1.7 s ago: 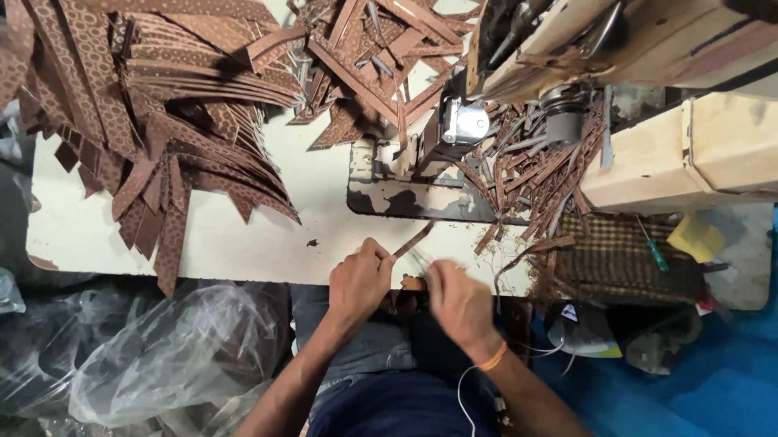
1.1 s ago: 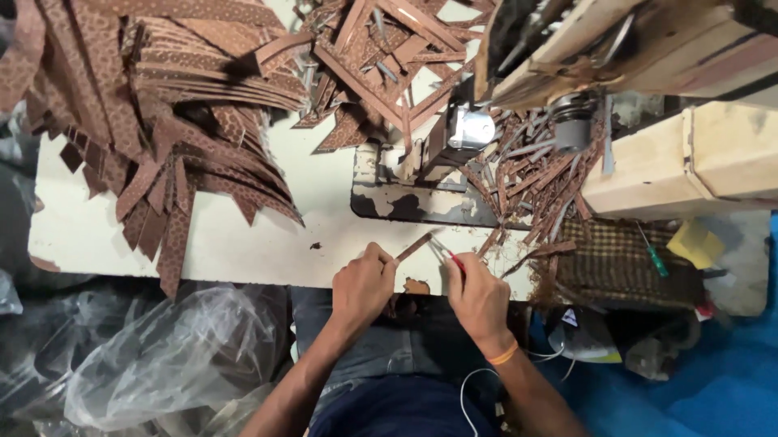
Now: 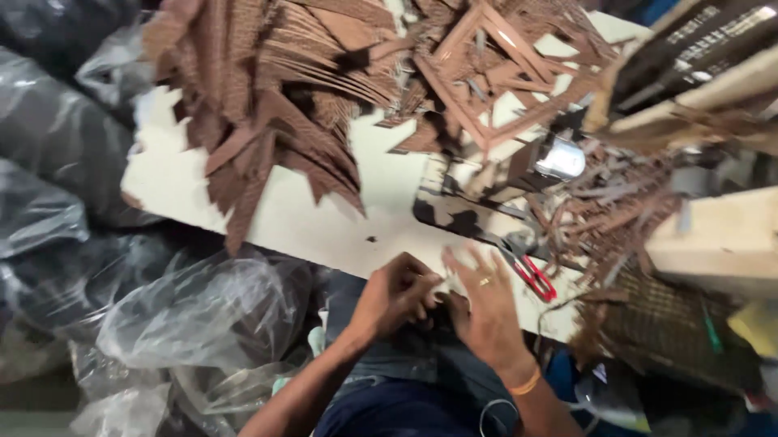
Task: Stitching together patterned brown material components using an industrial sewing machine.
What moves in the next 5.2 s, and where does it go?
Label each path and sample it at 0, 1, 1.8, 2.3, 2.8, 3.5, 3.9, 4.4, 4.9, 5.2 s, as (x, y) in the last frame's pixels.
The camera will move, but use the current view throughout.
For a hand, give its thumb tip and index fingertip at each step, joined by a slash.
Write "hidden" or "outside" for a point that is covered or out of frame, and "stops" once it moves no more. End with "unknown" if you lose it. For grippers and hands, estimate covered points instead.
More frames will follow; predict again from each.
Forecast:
narrow brown strip: (438, 283) (480, 269) (470, 300) (491, 295) (486, 302) (490, 300) (484, 251) (503, 241) (513, 187) (509, 175)
V-shaped patterned brown strap: hidden (426, 271) (499, 291) (511, 320) (506, 330) (512, 331) (511, 276) (548, 233) (569, 128) (565, 102)
left hand: (430, 276)/(426, 279) (374, 262)/(383, 256) (467, 287)/(469, 281) (477, 326)/(484, 308) (475, 332)/(476, 319) (477, 333)/(467, 319) (475, 282)/(467, 266) (504, 252)/(491, 231) (523, 166)/(501, 151) (519, 152)/(499, 139)
right hand: (454, 287)/(462, 256) (482, 291)/(475, 278) (474, 340)/(469, 333) (493, 307)/(487, 302) (495, 303)/(493, 290) (499, 285)/(515, 278) (488, 298)/(501, 279) (494, 278)/(496, 258) (524, 203)/(549, 174) (523, 182)/(544, 150)

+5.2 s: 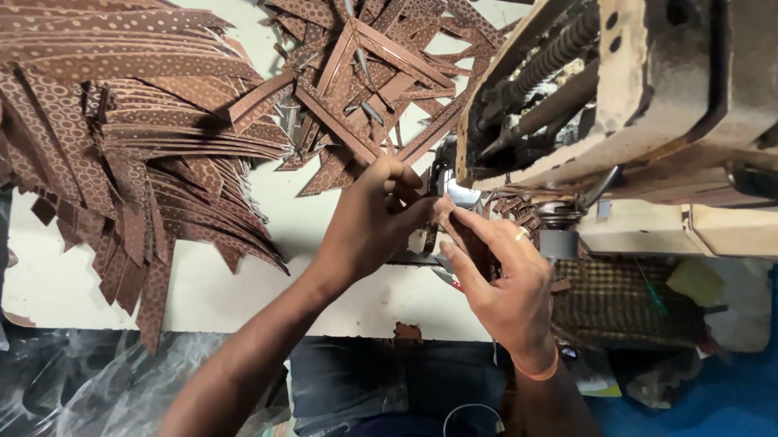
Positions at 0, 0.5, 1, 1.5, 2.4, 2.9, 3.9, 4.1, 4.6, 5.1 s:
red thread snips: (452, 280) (452, 280) (452, 280) (452, 280) (459, 270) (462, 263) (428, 257) (432, 261) (425, 253) (442, 259)
narrow brown strip: (430, 237) (434, 239) (436, 244) (442, 249) hidden hidden hidden hidden hidden hidden
V-shaped patterned brown strap: (446, 212) (450, 199) (454, 204) (464, 215) (452, 282) (465, 280) (465, 280) (465, 280) (465, 280) (434, 202)
V-shaped patterned brown strap: (371, 155) (371, 155) (371, 155) (371, 155) (371, 155) (398, 162) (385, 220) (372, 217) (301, 233) hidden
left hand: (437, 205)/(413, 190) (434, 206)/(423, 176) (437, 207)/(430, 166) (443, 209)/(436, 168) (439, 243)/(440, 205) (404, 201)/(374, 166) (356, 284)/(345, 282) (346, 265)/(359, 246) (270, 292)/(280, 268) (419, 230)/(431, 221)
right hand: (445, 246)/(459, 209) (447, 230)/(458, 190) (452, 225)/(462, 187) (458, 228)/(469, 186) (467, 310)/(472, 282) (470, 304)/(471, 287) (425, 253)/(417, 267) (443, 270)/(428, 285) (421, 277)/(418, 268) (461, 284)/(464, 256)

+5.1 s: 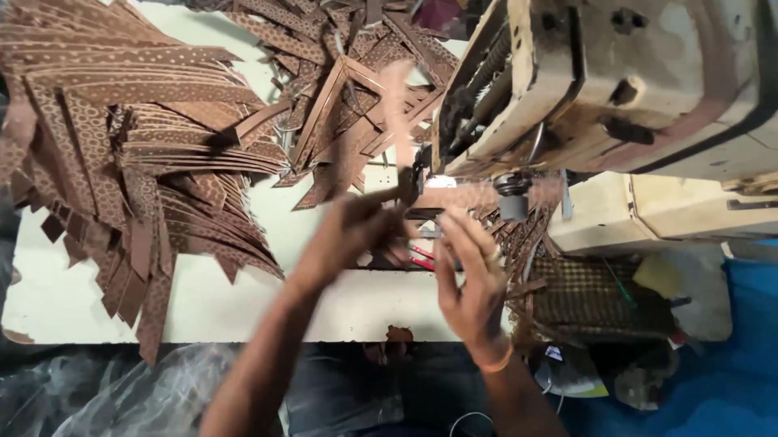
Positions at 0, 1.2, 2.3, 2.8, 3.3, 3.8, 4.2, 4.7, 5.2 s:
red thread snips: (421, 257) (421, 257) (421, 257) (446, 265) (412, 300) (419, 298) (431, 296) (411, 313) (409, 313)
V-shaped patterned brown strap: (416, 188) (341, 167) stops
narrow brown strip: hidden hidden (414, 304) (383, 287) (411, 281) (409, 287) (410, 286) (404, 292) (406, 282)
left hand: (403, 209)/(414, 206) (411, 180)/(414, 170) (417, 276)/(428, 277) (367, 301)/(369, 316) (393, 301)/(381, 319) (382, 307)/(373, 322) stops
right hand: (441, 250)/(441, 222) (695, 277)/(713, 241) (435, 324)/(423, 311) (439, 274)/(445, 263) (410, 313)/(415, 294) (410, 307)/(419, 299) (415, 306)/(425, 305) (410, 311)/(421, 309) (417, 305)/(425, 307)

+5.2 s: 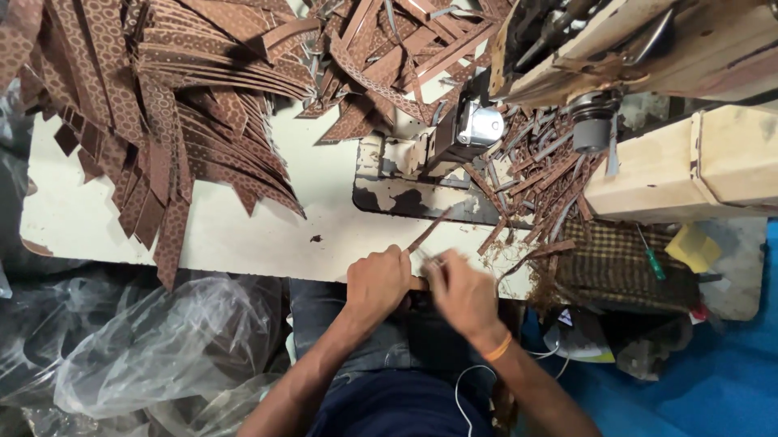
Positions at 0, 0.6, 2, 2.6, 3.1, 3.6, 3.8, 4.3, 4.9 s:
red thread snips: (429, 262) (428, 261) hidden (456, 247) stops
narrow brown strip: (427, 232) (428, 234) (440, 235) (317, 173) (340, 164) (479, 262) (455, 273) (442, 246) (450, 314)
V-shaped patterned brown strap: hidden hidden (139, 88) (288, 179) (312, 162) (297, 163) (409, 245) (447, 273) (442, 271)
V-shaped patterned brown strap: hidden hidden hidden hidden (314, 174) (311, 163) stops
left hand: (404, 254)/(393, 267) (405, 253)/(394, 267) (134, 103)/(142, 97) (162, 143)/(174, 138) (263, 232)/(245, 217) (294, 177)/(284, 164) (387, 253)/(394, 242) (436, 275)/(438, 259) (430, 268)/(434, 253)
right hand: (438, 255)/(446, 258) (434, 259)/(444, 256) (433, 248)/(425, 242) (347, 202)/(341, 194) (364, 186)/(363, 180) (474, 262)/(469, 251) (453, 271)/(447, 256) (444, 286)/(432, 270) (457, 311)/(445, 297)

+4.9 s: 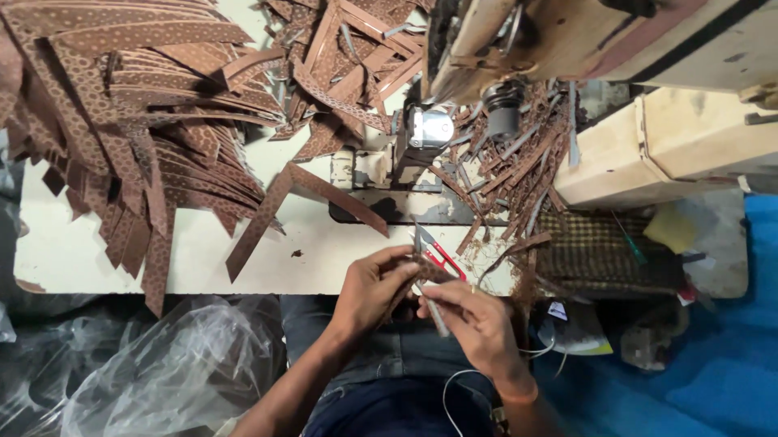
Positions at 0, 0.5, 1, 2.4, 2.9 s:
narrow brown strip: (434, 310) (432, 276) (432, 272) (402, 150) (404, 157)
V-shaped patterned brown strap: (425, 269) (434, 302) (437, 301) (419, 132) (421, 119)
left hand: (413, 267)/(418, 253) (428, 304)/(428, 294) (431, 303)/(420, 292) (412, 127)/(402, 122) (411, 125)/(400, 96)
right hand: (440, 307)/(428, 293) (441, 277)/(437, 268) (436, 260)/(446, 250) (411, 135)/(419, 105) (421, 131)/(425, 109)

